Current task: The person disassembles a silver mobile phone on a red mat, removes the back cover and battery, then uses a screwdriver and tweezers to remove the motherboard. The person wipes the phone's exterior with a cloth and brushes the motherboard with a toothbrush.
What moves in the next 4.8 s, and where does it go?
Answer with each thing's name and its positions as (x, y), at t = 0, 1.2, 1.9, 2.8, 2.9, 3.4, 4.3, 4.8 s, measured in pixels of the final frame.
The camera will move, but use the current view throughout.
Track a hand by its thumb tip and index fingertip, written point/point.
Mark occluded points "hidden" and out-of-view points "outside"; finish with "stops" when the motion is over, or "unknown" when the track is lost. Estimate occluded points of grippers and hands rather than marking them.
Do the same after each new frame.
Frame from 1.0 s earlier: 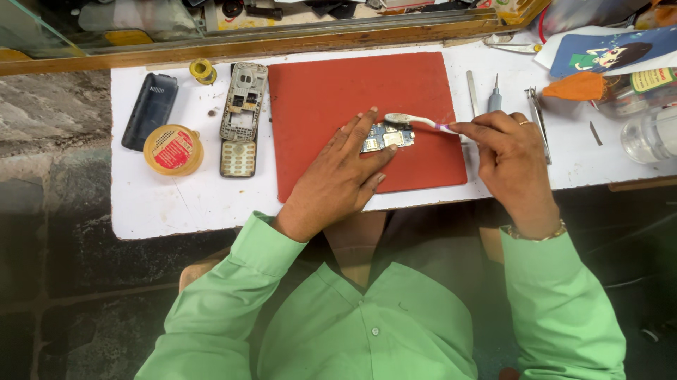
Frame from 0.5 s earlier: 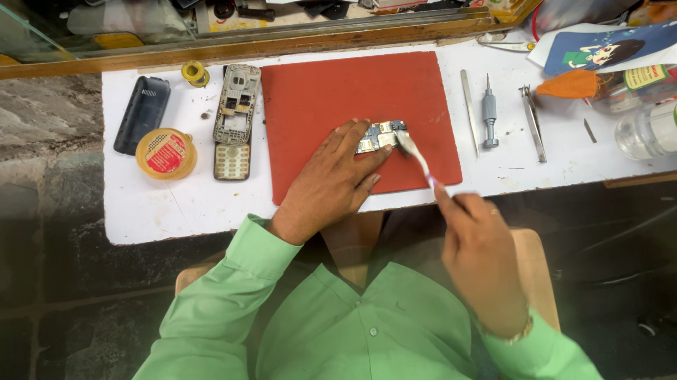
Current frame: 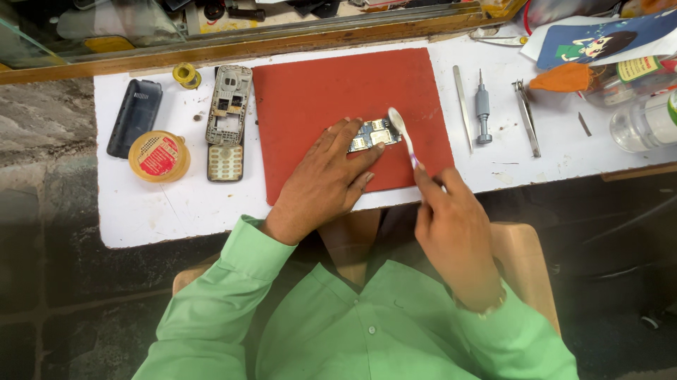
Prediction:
white and purple toothbrush: (415, 161) (396, 168) (388, 169) (379, 171) (372, 161) (379, 182) (388, 185) (394, 174)
left hand: (370, 176)/(379, 148) (371, 175)/(378, 151) (365, 171)/(370, 153) (336, 156)/(343, 119) stops
right hand: (428, 203)/(417, 170) (426, 199)/(405, 167) (414, 207)/(396, 171) (395, 209)/(382, 174) (388, 205)/(377, 168) (393, 224)/(380, 187) (399, 229)/(389, 191) (404, 218)/(396, 183)

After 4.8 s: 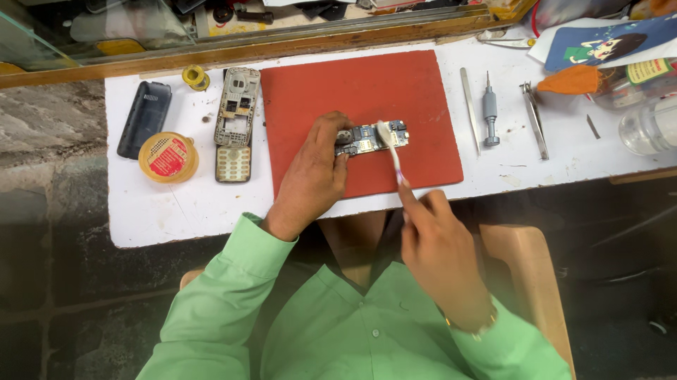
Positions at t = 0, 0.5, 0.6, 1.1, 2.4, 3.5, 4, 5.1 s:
white and purple toothbrush: (400, 176) (419, 166) (428, 179) (427, 183) (427, 153) (406, 185) (384, 173) (456, 155)
left hand: (344, 157)/(348, 123) (344, 157)/(348, 124) (343, 157)/(347, 124) (342, 163)/(373, 140) (349, 162)/(375, 146) (346, 162)/(374, 147) (346, 163)/(373, 147) (344, 162)/(345, 125)
right hand: (410, 220)/(402, 185) (429, 206)/(422, 174) (435, 219)/(427, 186) (434, 227)/(428, 197) (439, 188)/(431, 156) (413, 227)/(406, 189) (399, 211)/(390, 178) (454, 191)/(460, 163)

